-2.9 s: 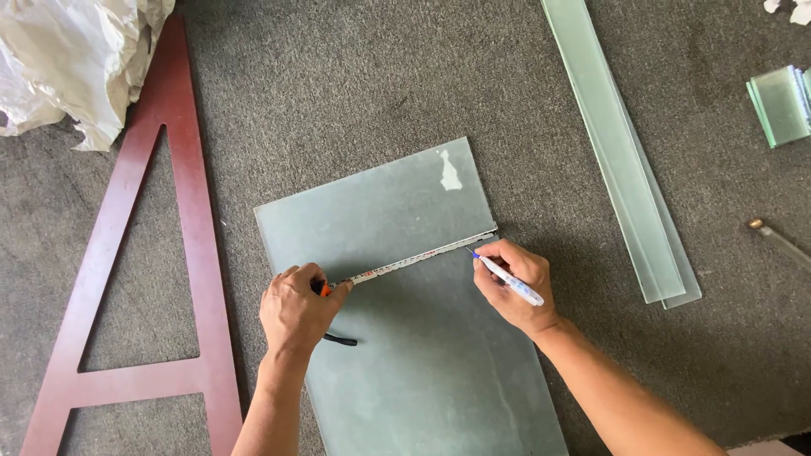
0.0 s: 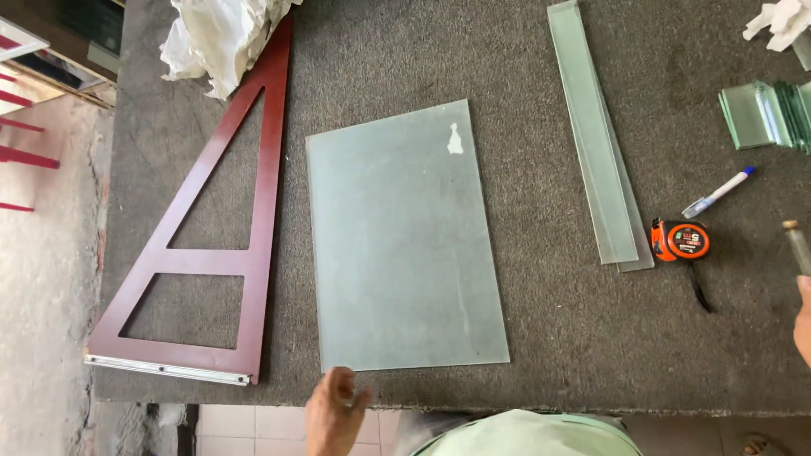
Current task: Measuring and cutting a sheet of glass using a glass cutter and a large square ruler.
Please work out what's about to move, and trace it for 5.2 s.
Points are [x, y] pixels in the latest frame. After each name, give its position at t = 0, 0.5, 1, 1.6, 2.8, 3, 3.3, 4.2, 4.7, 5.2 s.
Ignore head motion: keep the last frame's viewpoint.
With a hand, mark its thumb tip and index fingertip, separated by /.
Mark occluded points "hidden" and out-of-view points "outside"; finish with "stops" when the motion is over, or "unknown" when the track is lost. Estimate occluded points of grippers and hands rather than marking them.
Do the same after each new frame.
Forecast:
large red triangular square ruler: [200, 261] [229, 252] [257, 243] [386, 247] [377, 242] [374, 244] [378, 243] [373, 241] stops
brass-capped glass cutter: hidden [564, 455] [445, 425] [483, 387] [489, 360] [491, 360] [492, 358] [484, 355] [488, 356] [521, 318]

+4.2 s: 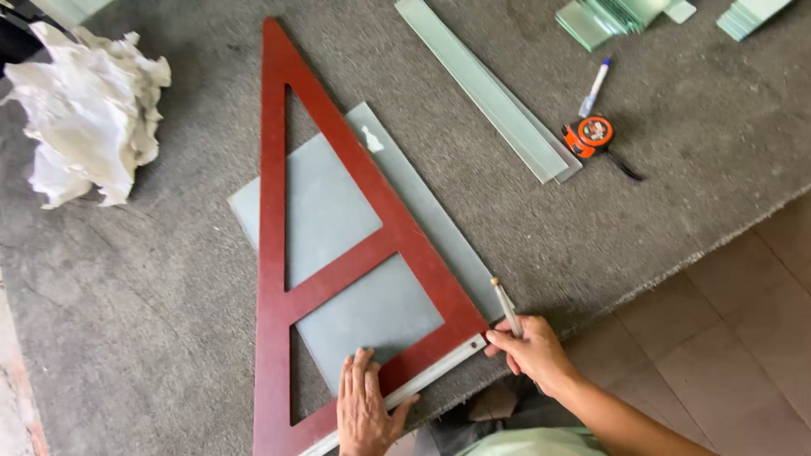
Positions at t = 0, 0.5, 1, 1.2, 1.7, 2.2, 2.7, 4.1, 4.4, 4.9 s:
large red triangular square ruler: [340, 274] [346, 278] [341, 282] [343, 281] [334, 273] [330, 279] [330, 280] [235, 361] [176, 385] [176, 385]
brass-capped glass cutter: [509, 313] [515, 312] [556, 241] [516, 202] [305, 98] [287, 109] [316, 134] [525, 283] [520, 282] [555, 285]
left hand: [418, 391]/[379, 363] [423, 395]/[382, 367] [443, 311]/[397, 245] [448, 307]/[401, 235] [446, 306]/[385, 231] [430, 286]/[387, 234] [414, 288]/[391, 237] outside [417, 420]/[425, 407] [438, 350]/[453, 341]
right hand: [493, 334]/[493, 340] [499, 337]/[499, 341] [555, 234]/[531, 250] [523, 209]/[506, 208] [349, 118]/[351, 116] [327, 118]/[334, 121] [349, 132]/[356, 133] [543, 289]/[529, 284] [533, 290]/[525, 288] [512, 299]/[524, 306]

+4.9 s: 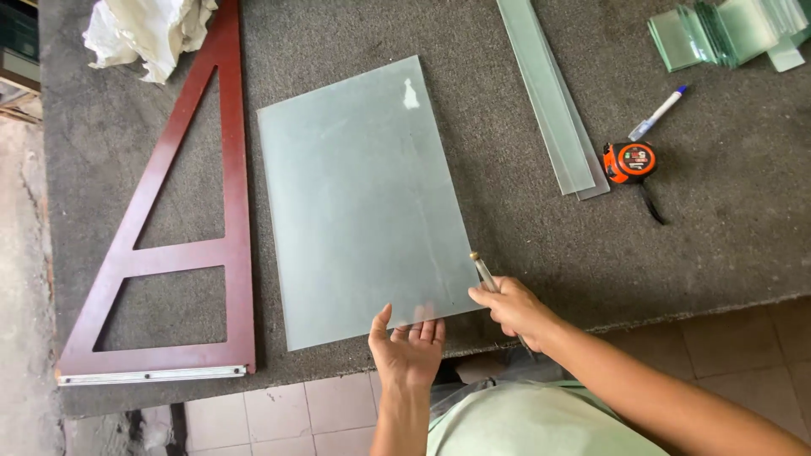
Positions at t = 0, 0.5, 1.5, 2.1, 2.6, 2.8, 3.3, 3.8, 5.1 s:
large rectangular glass sheet: [365, 203] [353, 198] [337, 203] [338, 187] stops
orange and black tape measure: [630, 160] [630, 160] [630, 160] [630, 160] [630, 160] [630, 160] [630, 160] hidden [392, 364]
white and blue pen: [659, 113] [659, 113] [659, 113] [659, 113] [659, 113] [659, 113] [609, 139] [579, 176] [433, 371]
brass-capped glass cutter: [495, 294] [484, 279] [516, 277] [592, 192] [662, 188] [693, 170] [688, 164] stops
long narrow glass strip: hidden hidden [441, 159] [544, 58] [543, 45] [543, 45] [543, 47] [517, 46] [411, 199]
stack of long glass strips: [551, 91] [551, 91] [551, 91] [551, 91] [551, 91] [551, 91] [511, 97] [493, 77] [413, 200]
left hand: [385, 310]/[406, 308] [404, 274]/[429, 299] [411, 278]/[445, 289] unknown
right hand: [472, 292]/[480, 303] [455, 286]/[463, 307] [494, 275]/[491, 292] [552, 209]/[556, 225] [619, 202]/[644, 219] [665, 184]/[687, 184] [603, 142]/[607, 133] [569, 189]/[572, 185] [405, 367]/[401, 365]

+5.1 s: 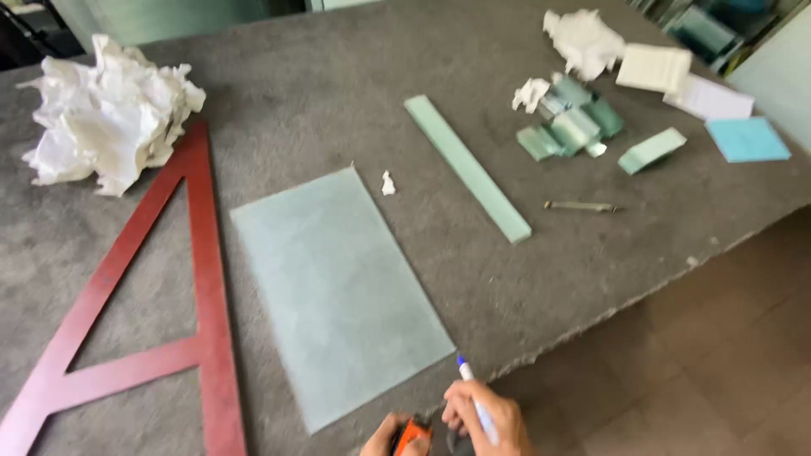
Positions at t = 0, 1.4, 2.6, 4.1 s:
orange and black tape measure: [411, 438] [313, 414] [311, 416] [258, 289]
white and blue pen: [478, 402] [515, 350] [482, 356] [417, 248]
left hand: [418, 442]/[418, 428] [332, 413]/[308, 415] [341, 410]/[307, 418] [279, 278]/[259, 281]
right hand: [456, 402]/[450, 403] [485, 354]/[487, 345] [457, 359]/[454, 352] [397, 246]/[394, 238]

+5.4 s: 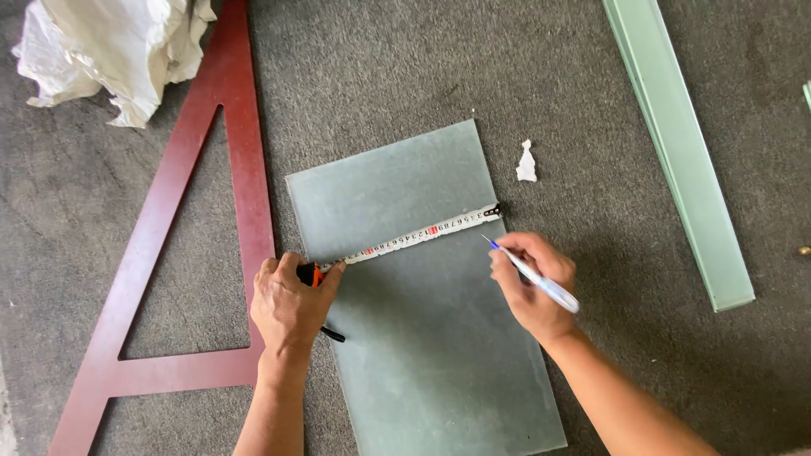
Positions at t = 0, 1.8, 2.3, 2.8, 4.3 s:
large red triangular square ruler: [184, 372] hidden [351, 303] [360, 316] [358, 311]
orange and black tape measure: [309, 274] outside [796, 297] stops
white and blue pen: [533, 275] outside outside stops
brass-capped glass cutter: [805, 251] [805, 251] outside outside [553, 429]
right hand: [498, 252]/[497, 248] outside outside outside [521, 439]/[517, 440]

